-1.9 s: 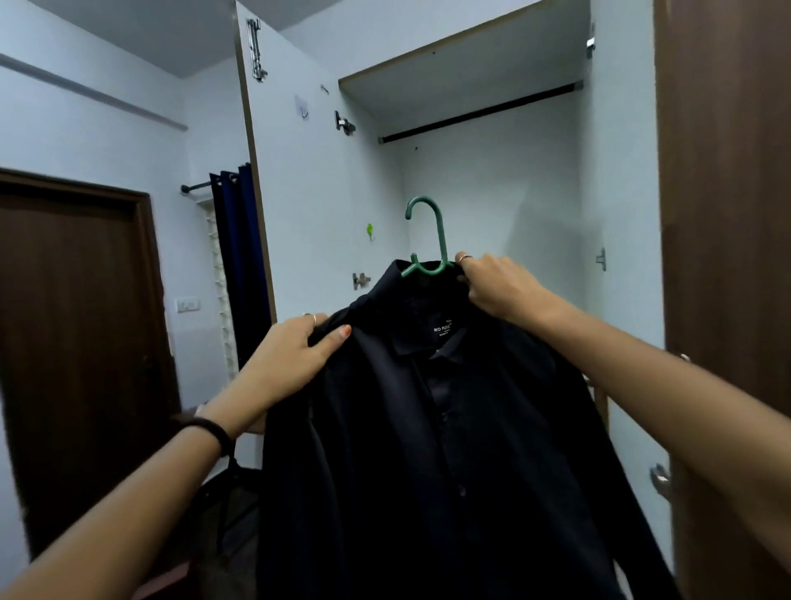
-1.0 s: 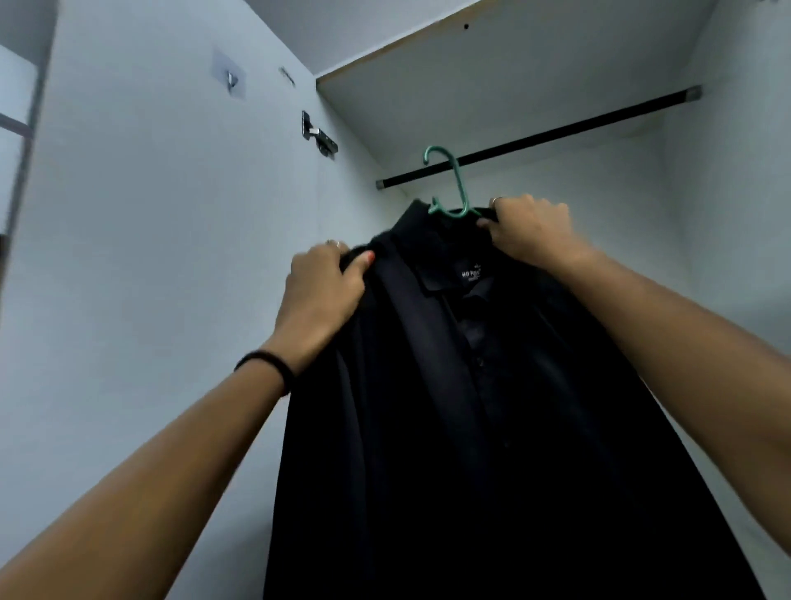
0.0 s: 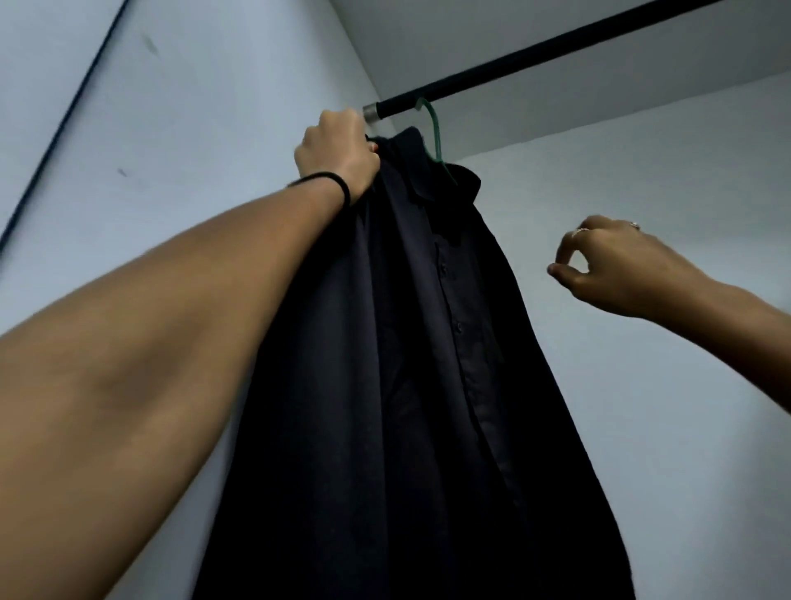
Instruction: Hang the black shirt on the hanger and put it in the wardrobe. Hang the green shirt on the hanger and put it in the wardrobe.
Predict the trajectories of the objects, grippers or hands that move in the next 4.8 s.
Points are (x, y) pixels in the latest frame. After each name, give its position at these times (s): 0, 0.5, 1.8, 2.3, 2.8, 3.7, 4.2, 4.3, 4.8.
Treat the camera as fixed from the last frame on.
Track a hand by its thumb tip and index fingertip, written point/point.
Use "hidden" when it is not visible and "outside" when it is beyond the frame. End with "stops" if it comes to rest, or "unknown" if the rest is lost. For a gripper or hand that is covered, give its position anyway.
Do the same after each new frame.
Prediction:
black shirt: (414, 396) (382, 352) (335, 399) (335, 399) hidden hidden hidden hidden hidden
green plastic hanger: (439, 158) (423, 160) (407, 141) hidden hidden hidden hidden hidden hidden
left hand: (369, 142)/(349, 137) (369, 125)/(358, 116) unknown
right hand: (549, 260)/(558, 258) (530, 243)/(541, 252) unknown

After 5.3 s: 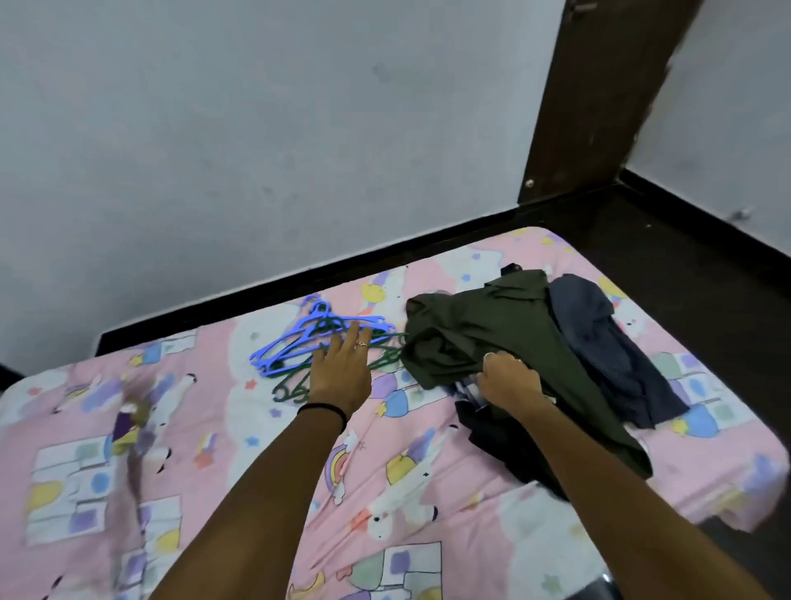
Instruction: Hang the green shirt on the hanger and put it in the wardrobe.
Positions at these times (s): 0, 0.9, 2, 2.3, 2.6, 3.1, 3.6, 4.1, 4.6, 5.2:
olive green shirt: (513, 340) (524, 356) (503, 301) (445, 315) (360, 265) (334, 307) (70, 347) (380, 436) (372, 464) (362, 472)
left hand: (364, 363)/(362, 323) (413, 351)/(408, 336) (417, 203)/(421, 211) (331, 76)/(349, 73) outside outside outside (381, 281)/(390, 276) (390, 361)/(385, 360) (332, 338)/(334, 316)
right hand: (484, 371)/(490, 370) (510, 370)/(514, 361) (493, 203)/(514, 169) (493, 141)/(538, 69) unknown

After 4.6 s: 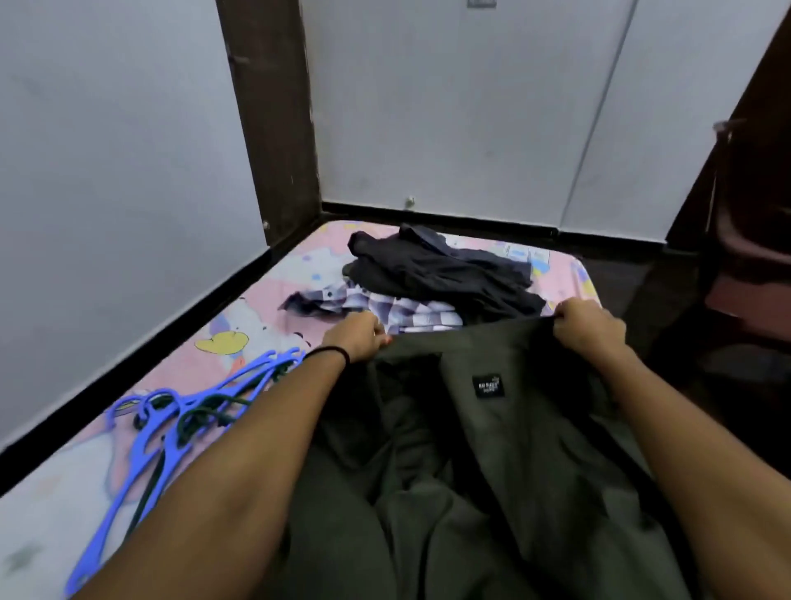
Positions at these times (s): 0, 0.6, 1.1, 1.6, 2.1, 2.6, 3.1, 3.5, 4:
olive green shirt: (476, 476) (453, 528) (455, 543) (455, 543) (455, 543) (455, 543) (455, 543) (455, 543) (470, 528)
green plastic hanger: (263, 437) (263, 437) (247, 459) (232, 382) (227, 292) (241, 304) (468, 319) (558, 355) (536, 402)
dark green plastic hanger: hidden (285, 412) (285, 412) (278, 400) (282, 344) (275, 351) stops
left hand: (388, 346)/(376, 356) (251, 417)/(232, 383) (234, 509)/(221, 505) (201, 401)/(203, 396) (166, 279)/(195, 264) (216, 273)/(231, 260) (415, 311)/(427, 298) (377, 392)/(344, 374) (390, 398)/(355, 385)
right hand: (563, 330)/(559, 322) (535, 387)/(534, 368) (515, 390)/(513, 381) (532, 391)/(532, 389) (513, 379)/(513, 380) (486, 375)/(489, 377) (503, 319)/(508, 314) (599, 360)/(609, 359) (575, 407)/(558, 377)

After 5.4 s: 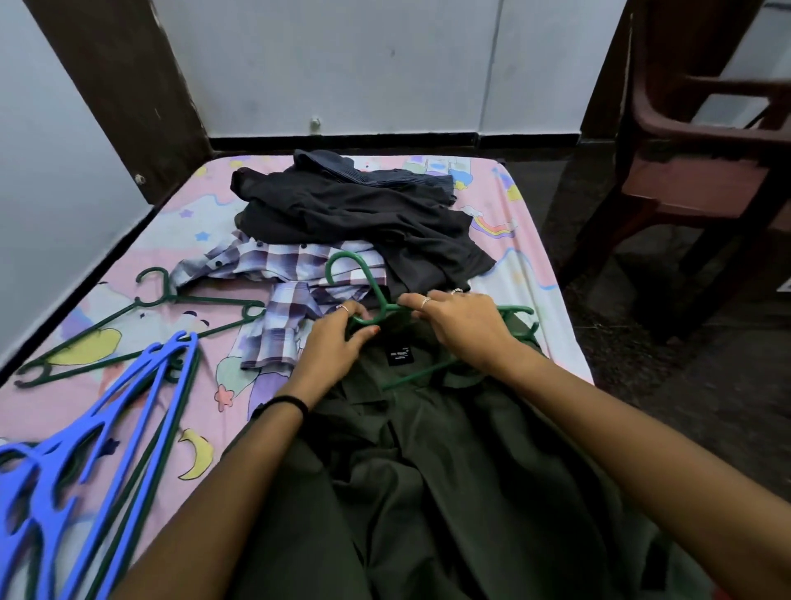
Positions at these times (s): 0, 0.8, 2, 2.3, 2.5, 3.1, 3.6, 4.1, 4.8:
olive green shirt: (433, 476) (413, 473) (439, 405) (464, 312) outside hidden hidden hidden hidden
green plastic hanger: (389, 324) (364, 307) (386, 174) outside hidden hidden hidden hidden hidden
left hand: (377, 330)/(368, 318) (352, 311)/(347, 303) (352, 162)/(356, 155) outside unknown
right hand: (420, 314)/(405, 299) (431, 367)/(456, 361) (663, 32)/(655, 51) unknown

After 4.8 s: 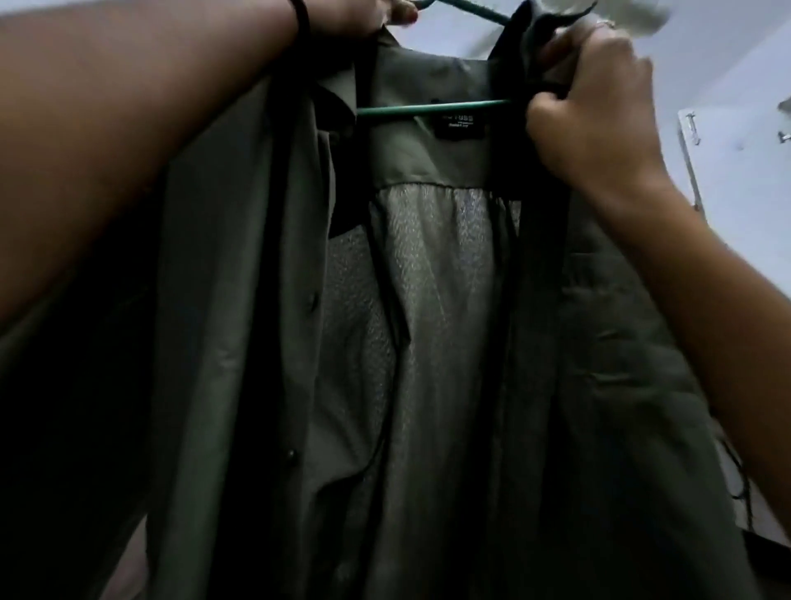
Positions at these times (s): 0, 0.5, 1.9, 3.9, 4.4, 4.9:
olive green shirt: (395, 346) (379, 502) outside outside outside outside
green plastic hanger: (426, 31) (369, 306) outside outside stops
left hand: (416, 15)/(407, 34) (359, 299)/(359, 310) outside outside outside outside
right hand: (559, 95)/(540, 61) (433, 323)/(412, 314) outside unknown

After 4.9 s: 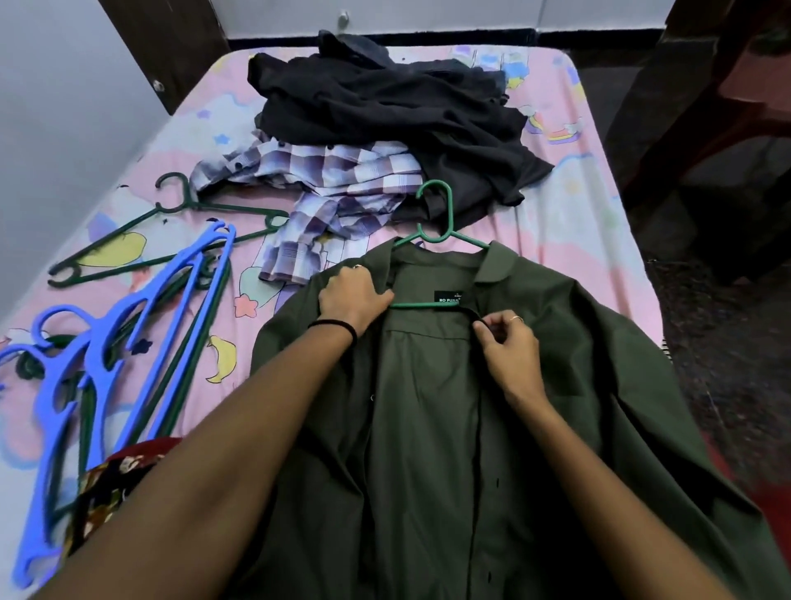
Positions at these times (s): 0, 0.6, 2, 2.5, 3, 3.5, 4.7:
olive green shirt: (439, 439) (448, 425) (446, 412) (446, 370) (440, 347) (439, 339) (439, 361)
left hand: (389, 289)/(359, 285) (415, 270)/(398, 285) (419, 286)/(414, 288) (444, 282)/(442, 276) (440, 286)/(443, 277) stops
right hand: (477, 324)/(480, 328) (483, 327)/(484, 326) (481, 303)/(490, 309) (452, 299)/(454, 307) (446, 292)/(446, 297) (456, 285)/(446, 283) (438, 293)/(442, 296)

